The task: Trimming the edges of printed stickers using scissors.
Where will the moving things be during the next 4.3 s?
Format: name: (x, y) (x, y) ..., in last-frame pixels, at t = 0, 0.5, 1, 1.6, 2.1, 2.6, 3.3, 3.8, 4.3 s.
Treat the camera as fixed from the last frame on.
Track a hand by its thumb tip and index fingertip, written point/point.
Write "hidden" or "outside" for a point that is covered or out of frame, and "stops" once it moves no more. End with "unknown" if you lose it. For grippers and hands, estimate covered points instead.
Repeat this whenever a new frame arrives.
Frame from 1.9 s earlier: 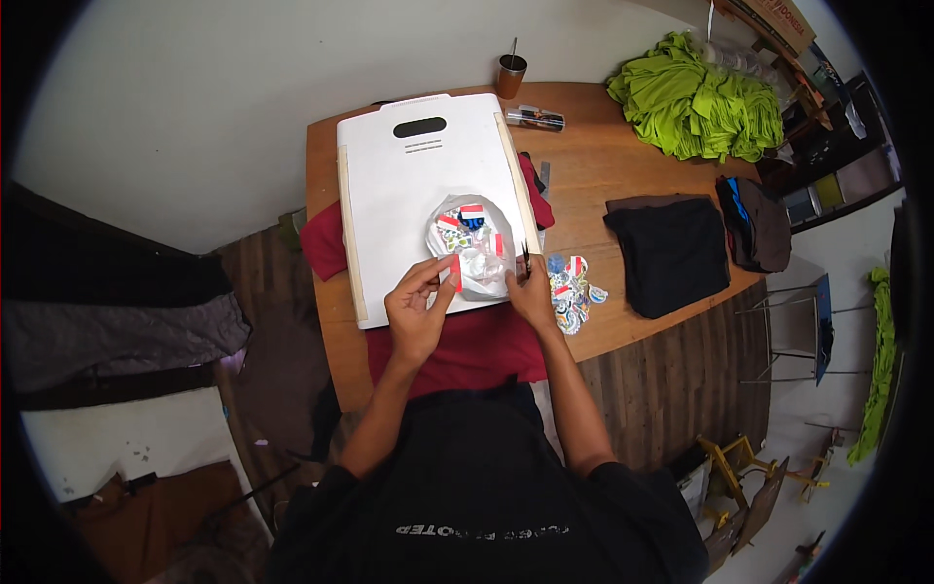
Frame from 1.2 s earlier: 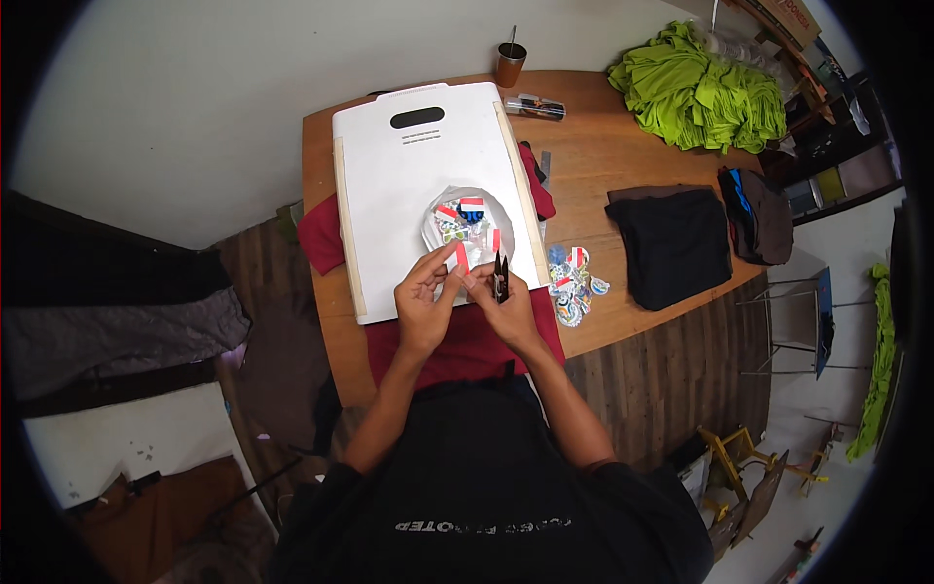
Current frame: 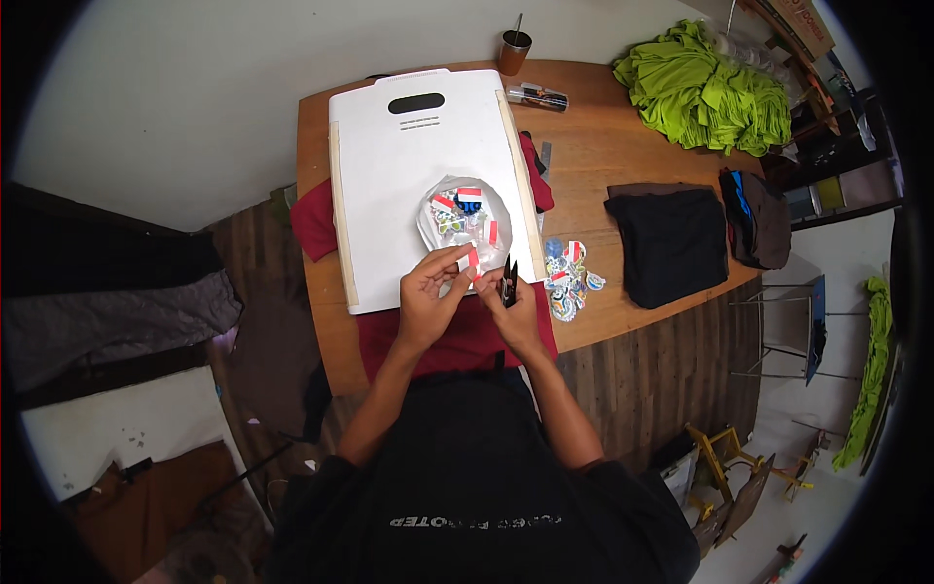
black thread snips: (509, 283) (513, 279) (506, 287) (505, 288) (516, 279) (509, 285) (488, 291) stops
left hand: (464, 268)/(464, 242) (467, 273)/(459, 250) (462, 270)/(464, 249) (463, 269)/(459, 242) (473, 286)/(476, 267) (469, 274)/(466, 243) (466, 263)/(455, 224) stops
right hand: (472, 280)/(474, 282) (476, 274)/(477, 276) (470, 282)/(470, 285) (468, 282)/(468, 287) (479, 274)/(479, 276) (474, 281)/(475, 280) (487, 293)/(467, 295) stops

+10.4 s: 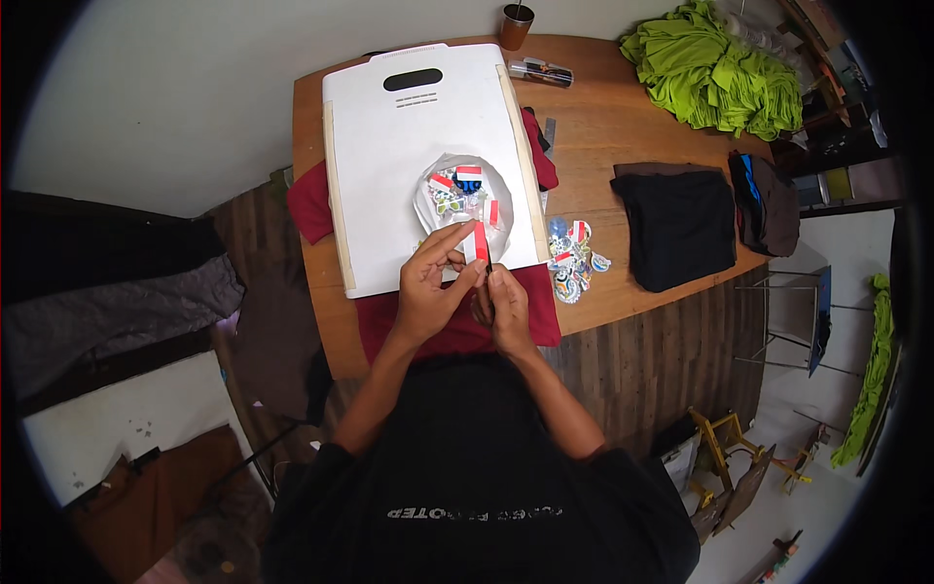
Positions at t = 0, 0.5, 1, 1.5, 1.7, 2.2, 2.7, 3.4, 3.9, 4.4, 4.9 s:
black thread snips: (489, 272) (499, 265) (513, 258) (516, 258) (523, 253) (516, 259) (490, 276) stops
left hand: (475, 260)/(468, 215) (473, 258)/(464, 214) (470, 257)/(465, 216) (459, 249)/(453, 217) (470, 264)/(470, 252) (469, 253)/(469, 221) (467, 250)/(460, 212) (467, 252)/(469, 236) (473, 251)/(472, 222) stops
right hand: (491, 268)/(471, 281) (496, 262)/(476, 262) (481, 251)/(476, 251) (489, 250)/(485, 256) (496, 245)/(489, 252) (489, 254)/(483, 258) (497, 271)/(469, 281) stops

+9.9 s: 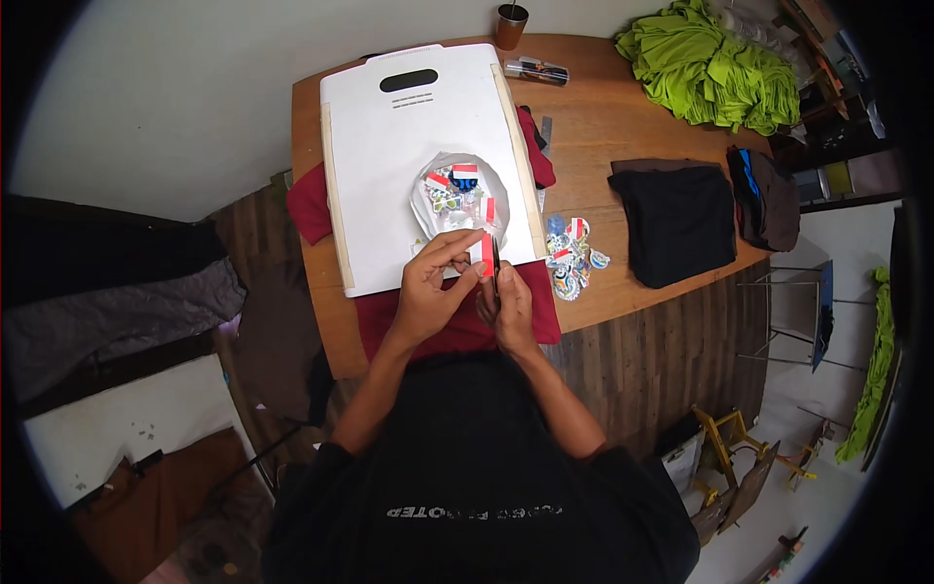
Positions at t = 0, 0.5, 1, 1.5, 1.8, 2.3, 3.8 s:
black thread snips: (496, 267) (496, 267) (496, 268) (494, 270) (494, 270) (497, 268) (520, 258)
right hand: (498, 265)/(476, 277) (499, 264)/(475, 274) (499, 265)/(473, 271) (499, 266)/(475, 278) (498, 265)/(476, 278) (499, 264)/(477, 277) (480, 249)/(478, 251)

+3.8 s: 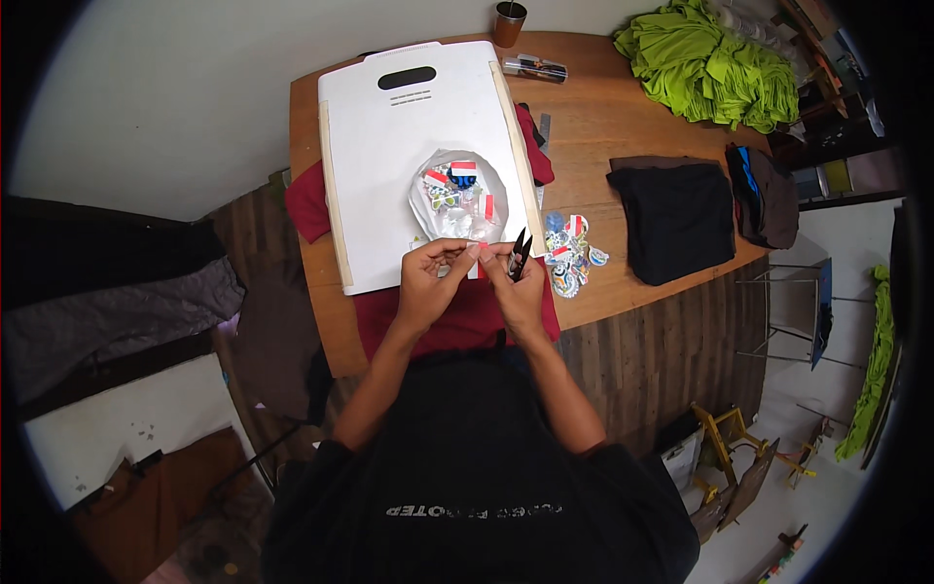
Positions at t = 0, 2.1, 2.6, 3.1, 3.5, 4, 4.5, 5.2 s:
black thread snips: (518, 255) (520, 264) (523, 240) (572, 241) (582, 234) (567, 251) (562, 296) (588, 282)
red and white flag sticker: (473, 261) (477, 255) (482, 248) (533, 238) (554, 237) (558, 241) (554, 234) (554, 234)
left hand: (469, 246)/(471, 239) (458, 240)/(448, 217) (476, 253)/(466, 216) (438, 270)/(435, 257) (436, 278)/(437, 266) (411, 272)/(410, 261) (413, 276)/(424, 268) (414, 287)/(421, 277)
right hand: (478, 246)/(477, 249) (487, 258)/(486, 262) (494, 235)/(492, 241) (552, 235)/(548, 237) (564, 224)/(560, 232) (560, 243)/(560, 237) (549, 289)/(561, 286) (574, 274)/(588, 266)

